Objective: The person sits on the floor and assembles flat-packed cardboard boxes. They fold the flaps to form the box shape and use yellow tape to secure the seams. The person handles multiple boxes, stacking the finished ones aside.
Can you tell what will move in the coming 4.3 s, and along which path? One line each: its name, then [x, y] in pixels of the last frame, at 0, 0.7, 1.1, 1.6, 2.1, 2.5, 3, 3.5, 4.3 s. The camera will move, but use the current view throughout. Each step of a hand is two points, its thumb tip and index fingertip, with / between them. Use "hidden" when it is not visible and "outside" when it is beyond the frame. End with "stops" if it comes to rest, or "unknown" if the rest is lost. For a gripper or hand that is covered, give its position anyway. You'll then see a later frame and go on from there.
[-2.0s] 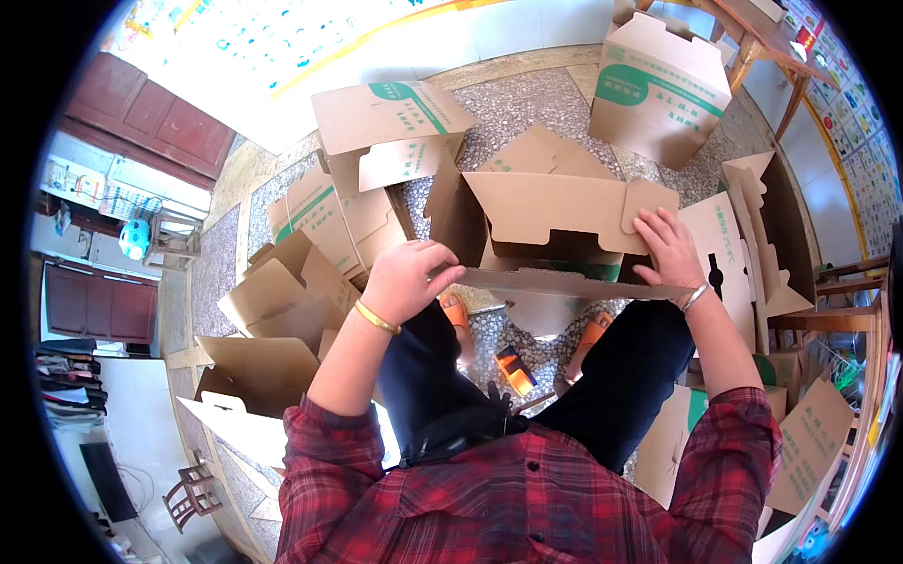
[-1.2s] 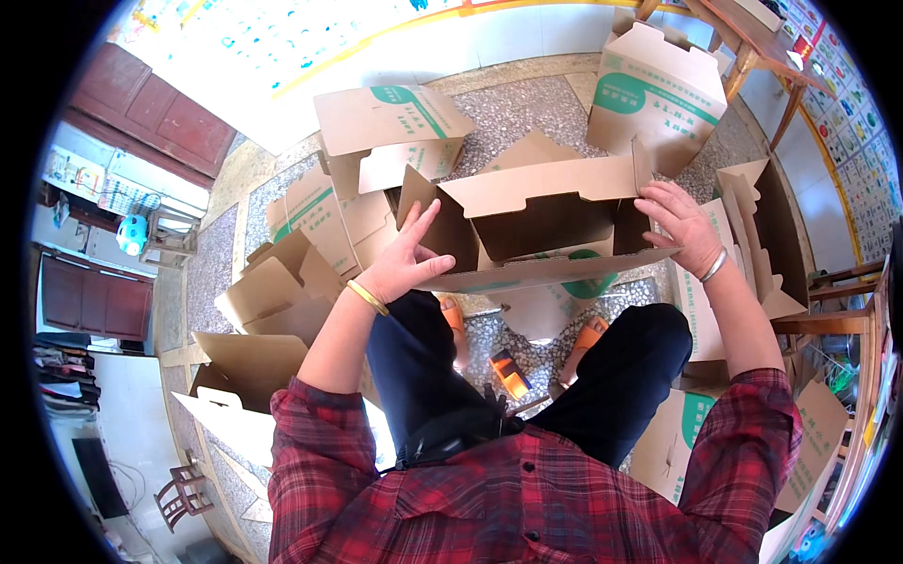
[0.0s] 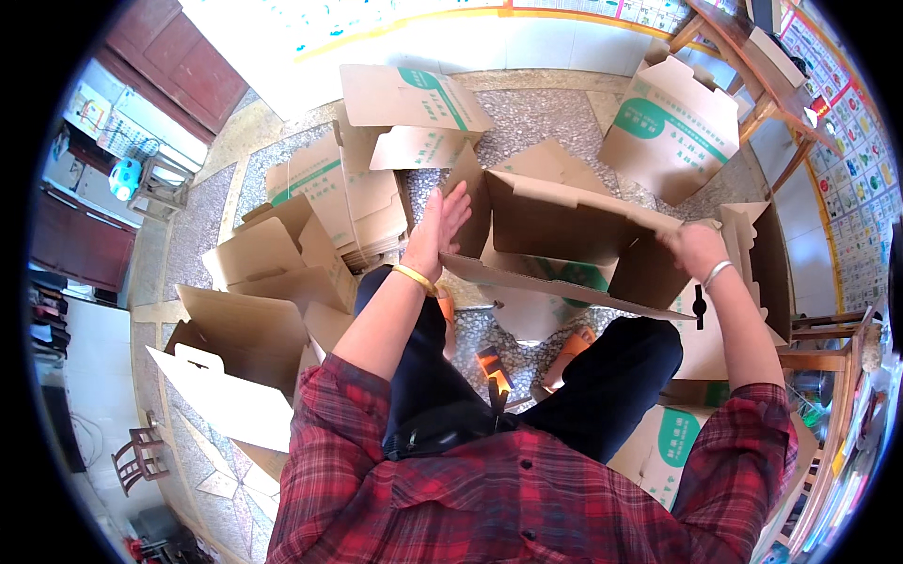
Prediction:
brown cardboard box with green print: [557, 245] [568, 237] [570, 235] [569, 233] [574, 237] [575, 240] [586, 265] [579, 233] [587, 235]
left hand: [434, 189]/[464, 188] [428, 177]/[454, 180] [431, 167]/[457, 173] [480, 219]/[469, 180] [489, 227]/[481, 179] [451, 210]/[473, 219] [485, 254]/[495, 213] [495, 261]/[496, 208] [509, 248]/[516, 216]
right hand: [666, 232]/[677, 251] [686, 275]/[661, 238] [655, 291]/[652, 280] [645, 262]/[659, 261] [648, 270]/[660, 256] [660, 272]/[675, 264] [664, 290]/[675, 280] [581, 229]/[577, 177] [596, 273]/[603, 266]

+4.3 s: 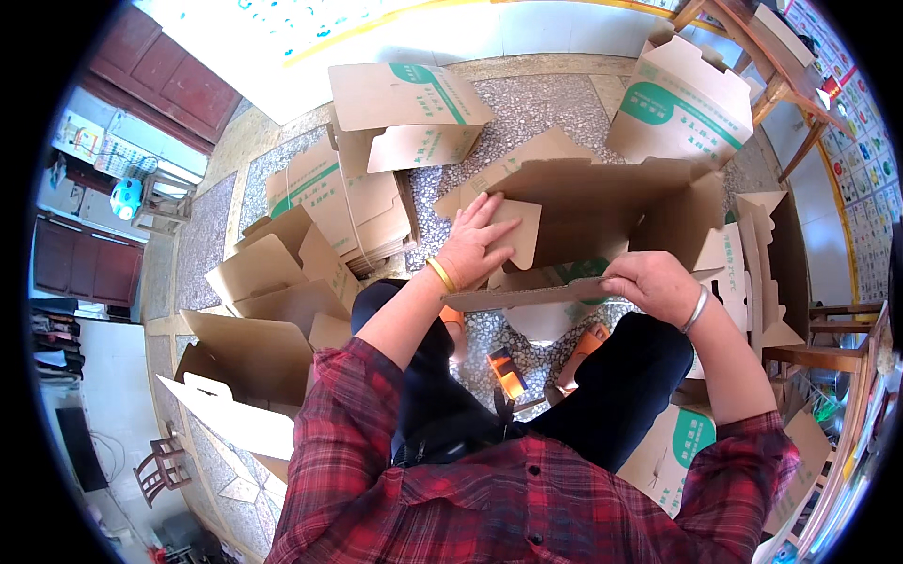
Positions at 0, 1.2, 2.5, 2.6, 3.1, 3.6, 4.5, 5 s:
brown cardboard box with green print: [593, 243] [581, 254] [602, 254] [598, 251] [596, 234] [595, 237] [583, 260] [580, 260]
left hand: [510, 257]/[516, 222] [484, 218]/[491, 193] [547, 208]/[532, 191] [542, 191]/[526, 177] [544, 152]/[523, 145] [547, 160]/[527, 154] [531, 267]/[528, 235] [489, 242]/[487, 233]
right hand: [603, 288]/[611, 277] [593, 255]/[601, 257] [674, 271]/[697, 248] [676, 271]/[696, 241] [679, 272]/[696, 238] [662, 277]/[676, 247] [655, 257]/[700, 230] [658, 259]/[701, 236]

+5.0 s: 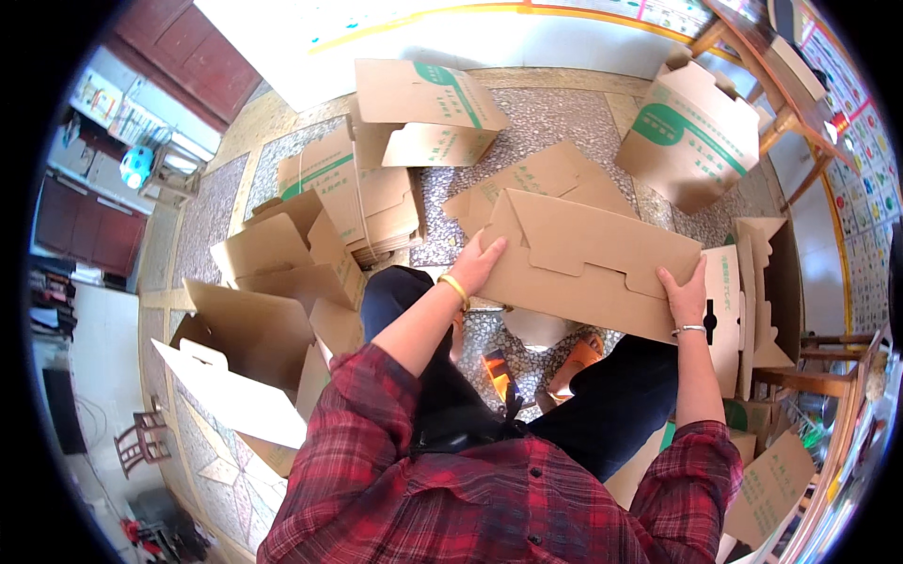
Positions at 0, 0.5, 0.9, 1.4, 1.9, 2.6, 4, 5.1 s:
brown cardboard box with green print: [586, 266] [562, 257] [568, 250] [559, 244] [555, 247] [536, 260] [559, 252] [558, 260]
left hand: [501, 240]/[499, 232] [492, 239]/[477, 228] [502, 227]/[482, 214] [498, 242]/[477, 229] [503, 245]/[482, 228] [455, 256]/[446, 235] [462, 255]/[462, 229] [455, 243]/[462, 228]
right hand: [660, 273]/[703, 255] [655, 262]/[682, 241] [650, 260]/[667, 229] [641, 247]/[648, 238] [619, 242]/[626, 232] [644, 266]/[650, 256] [662, 276]/[665, 265] [648, 273]/[649, 264]

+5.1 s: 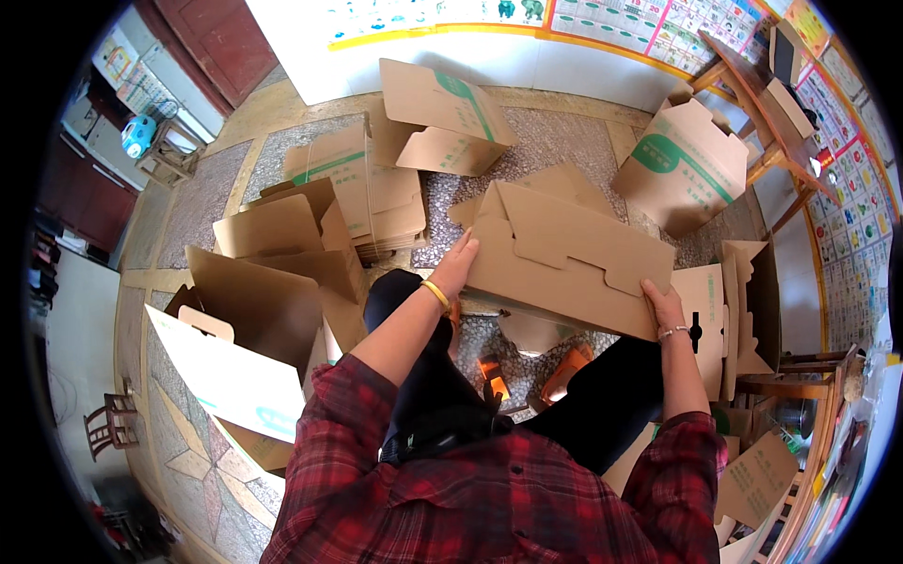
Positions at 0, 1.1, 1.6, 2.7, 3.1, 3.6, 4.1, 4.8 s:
brown cardboard box with green print: [567, 264] [565, 243] [553, 266] [536, 279] [544, 282] [536, 290] [529, 288] [535, 278]
left hand: [477, 239]/[481, 228] [530, 239]/[524, 204] [482, 240]/[450, 215] [455, 229]/[427, 212] [480, 232]/[456, 197] [482, 242]/[460, 202] [445, 257]/[451, 241] [455, 233]/[435, 221]
right hand: [645, 282]/[645, 275] [626, 252]/[634, 255] [622, 285]/[631, 281] [609, 295]/[624, 287] [626, 282]/[647, 265] [601, 278]/[615, 260] [603, 280]/[620, 259] [602, 294]/[620, 254]

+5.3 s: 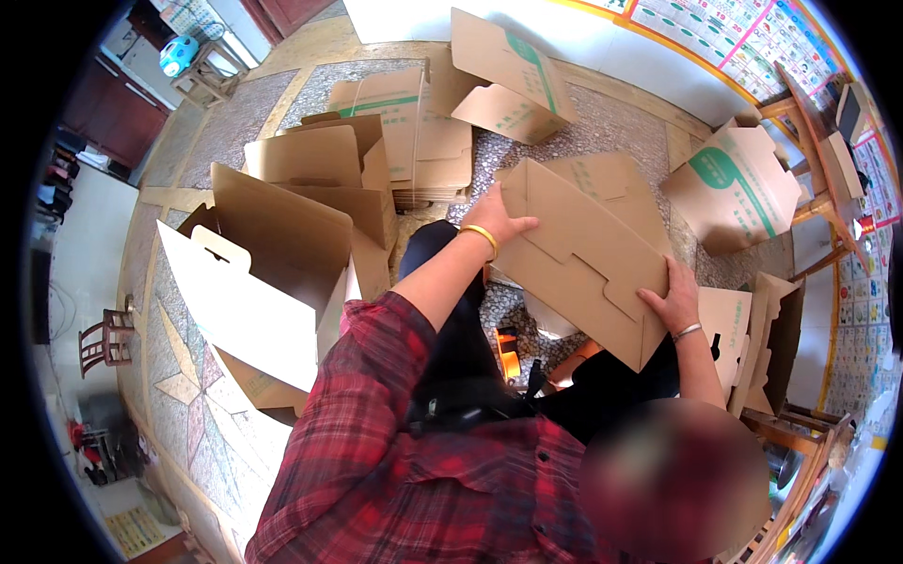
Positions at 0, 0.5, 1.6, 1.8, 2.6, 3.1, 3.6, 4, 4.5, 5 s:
brown cardboard box with green print: [583, 259] [587, 263] [580, 258] [580, 258] [587, 263] [600, 241] [511, 142] [343, 117] [183, 297] [204, 323]
left hand: [535, 226]/[497, 185] [526, 223]/[496, 185] [522, 216]/[489, 185] [521, 216]/[491, 184] [523, 227]/[501, 201] [530, 210]/[495, 166] [419, 126]/[368, 90] [229, 137]/[191, 107] [121, 362]/[101, 337] [184, 386]/[172, 365]
right hand: [641, 294]/[668, 255] [608, 279]/[625, 240] [653, 293]/[662, 283] [653, 293]/[661, 283] [662, 304]/[661, 292] [684, 299]/[687, 282] [648, 205]/[654, 184] [551, 141]/[558, 118] [266, 290]/[266, 214] [288, 394]/[212, 369]

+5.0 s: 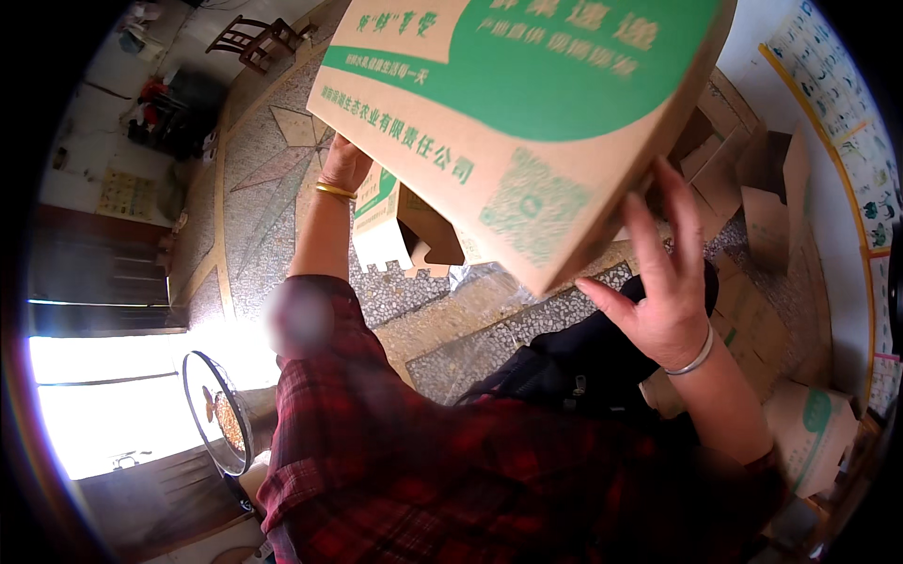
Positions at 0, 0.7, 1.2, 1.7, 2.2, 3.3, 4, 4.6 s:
brown cardboard box with green print: [522, 113] [503, 121] [486, 117] [478, 121] [482, 120] [471, 104] [440, 110] [446, 110]
left hand: [367, 129]/[367, 99] [353, 180]/[382, 170] [356, 187]/[382, 176] [358, 192]/[383, 183] [361, 195]/[390, 184] [386, 204]/[419, 197] [381, 188]/[416, 188] [395, 197]/[430, 195]
right hand: [591, 284]/[618, 196] [577, 278]/[561, 213] [653, 283]/[652, 232] [669, 297]/[671, 252] [683, 308]/[684, 269] [689, 158]/[703, 70] [591, 76]/[593, 55] [586, 93]/[598, 72]

